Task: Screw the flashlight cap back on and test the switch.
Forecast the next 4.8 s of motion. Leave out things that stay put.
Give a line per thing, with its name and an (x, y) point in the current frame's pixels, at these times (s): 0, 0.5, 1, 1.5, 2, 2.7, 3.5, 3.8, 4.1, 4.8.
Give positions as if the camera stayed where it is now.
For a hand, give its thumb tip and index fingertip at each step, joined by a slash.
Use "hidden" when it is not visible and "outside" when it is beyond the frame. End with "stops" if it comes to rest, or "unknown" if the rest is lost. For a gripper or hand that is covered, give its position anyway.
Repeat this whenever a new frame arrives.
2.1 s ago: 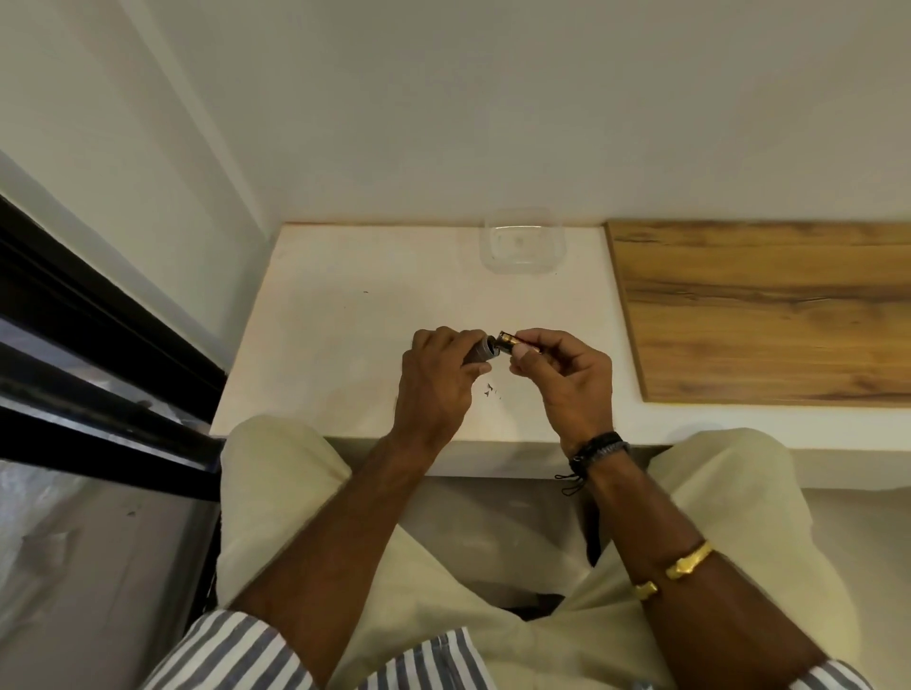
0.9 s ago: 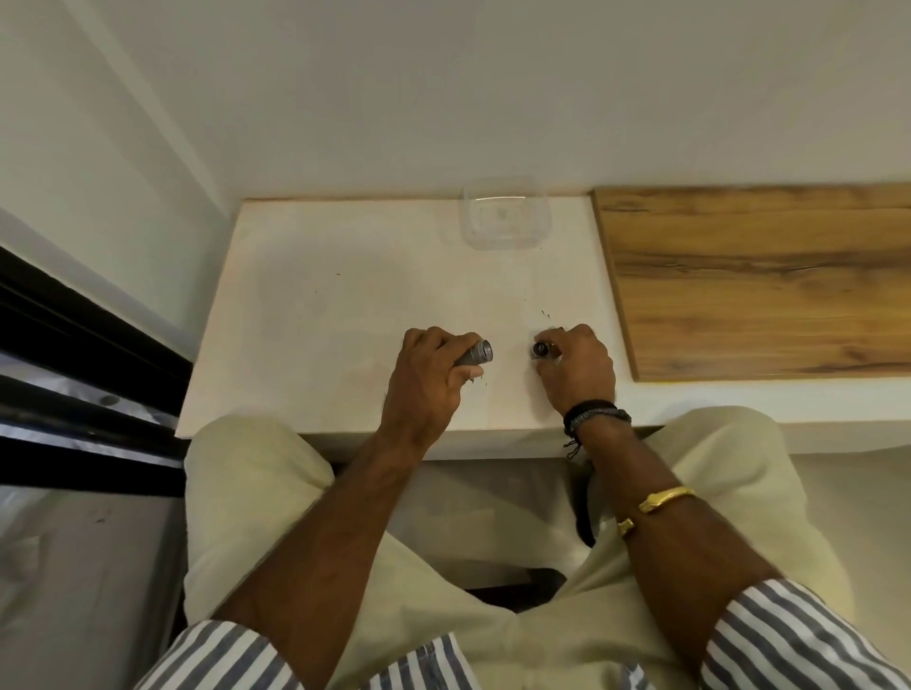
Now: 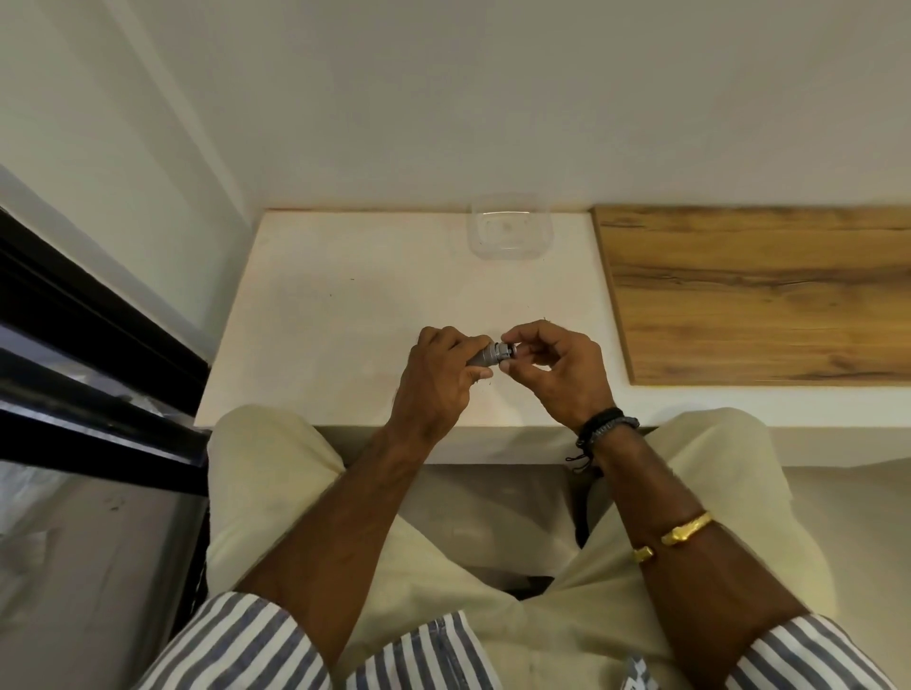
gray metal flashlight: (481, 357) (480, 360) (481, 359) (483, 359) (483, 360) (491, 365) (484, 361) (486, 361) (489, 361) (500, 365)
left hand: (481, 363)/(482, 341) (477, 372)/(480, 348) (479, 369)/(479, 347) (481, 369)/(483, 345) (482, 370)/(482, 346) (490, 373)/(491, 349) (485, 369)/(483, 347) (486, 370)/(487, 348) (490, 370)/(489, 350) (505, 373)/(499, 352)
right hand: (506, 364)/(506, 341) (500, 360)/(503, 343) (500, 366)/(501, 344) (503, 365)/(504, 335) (500, 364)/(502, 350) (508, 336)/(517, 377) (501, 356)/(504, 357) (496, 356)/(504, 339) (502, 347)/(516, 367) (520, 335)/(522, 372)

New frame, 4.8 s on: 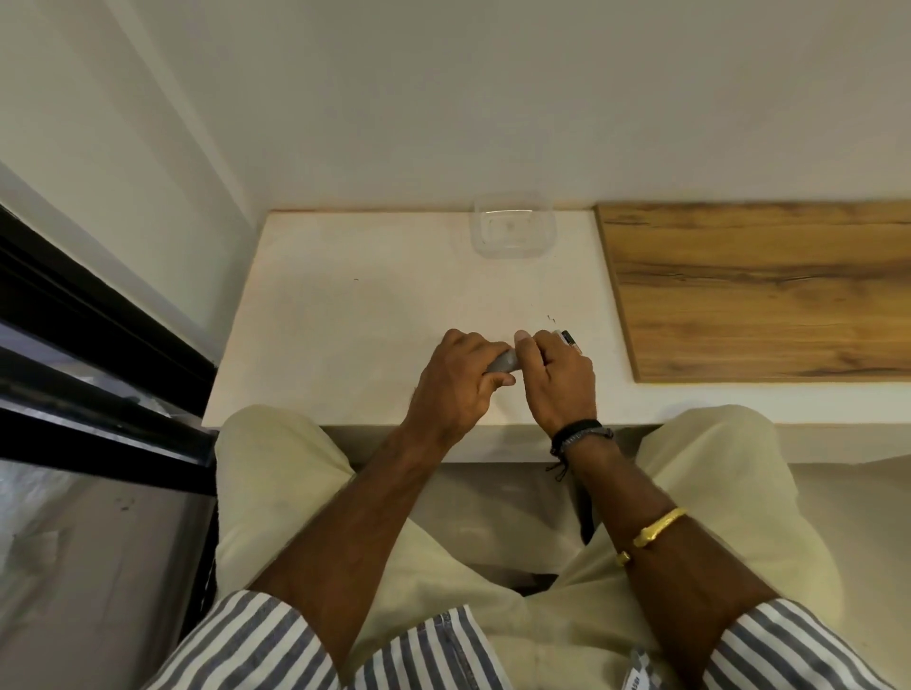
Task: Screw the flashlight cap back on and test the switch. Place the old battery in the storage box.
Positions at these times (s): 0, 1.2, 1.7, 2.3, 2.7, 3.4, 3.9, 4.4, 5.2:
gray metal flashlight: (503, 363) (535, 347) (534, 348) (527, 344) (529, 316) (552, 299) (552, 333) (546, 345) (481, 298)
left hand: (508, 371)/(502, 350) (390, 308)/(454, 323) (391, 312)/(455, 324) (391, 310)/(453, 320) (356, 311)/(413, 313) (356, 312)/(410, 313) (391, 311)/(453, 322) (400, 315)/(466, 328) (456, 289)/(453, 271)
right hand: (522, 333)/(525, 370) (575, 329)/(558, 327) (573, 332)/(559, 330) (540, 326)/(541, 313) (508, 321)/(518, 302) (542, 304)/(554, 283) (577, 306)/(570, 309) (584, 324)/(564, 325) (465, 307)/(477, 275)

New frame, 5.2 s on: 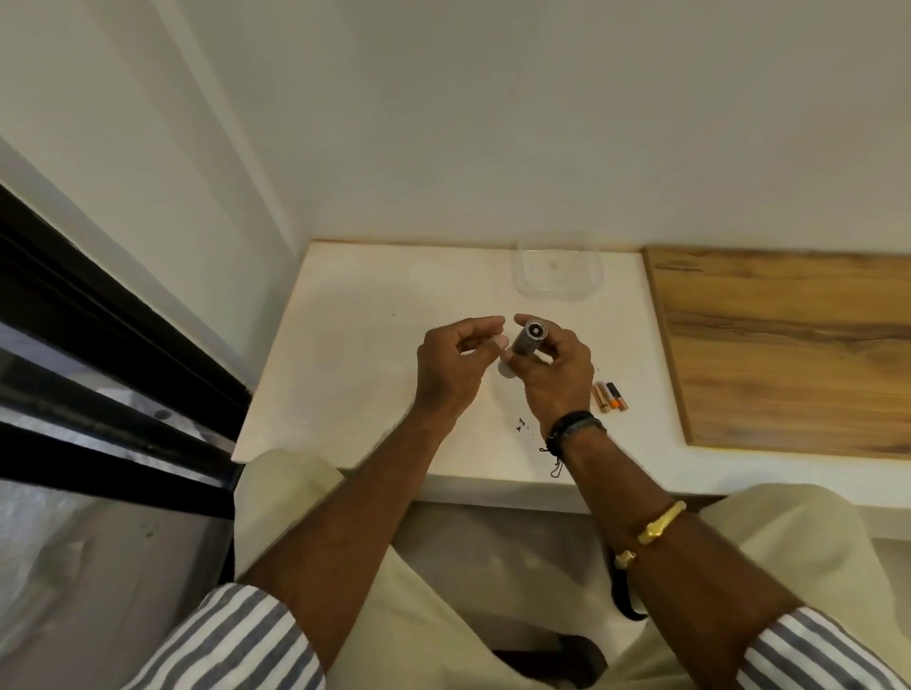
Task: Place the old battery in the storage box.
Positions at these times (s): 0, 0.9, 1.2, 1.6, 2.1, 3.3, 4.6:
gray metal flashlight: (524, 346) (467, 233) stops
bunch of orange and black batteries: (608, 397) (608, 397) (608, 397) (608, 397) (608, 397) (609, 399) (554, 244)
left hand: (500, 338)/(498, 318) (460, 225)/(459, 216) (461, 222)/(458, 215) (461, 232)/(454, 229) (574, 329)/(563, 321) (589, 394)/(600, 387) (525, 255)/(509, 249)
right hand: (507, 355)/(521, 321) (464, 229)/(465, 215) (462, 227)/(466, 214) (486, 235)/(496, 216) (603, 328)/(611, 317) (602, 405)/(607, 400) (559, 250)/(564, 241)

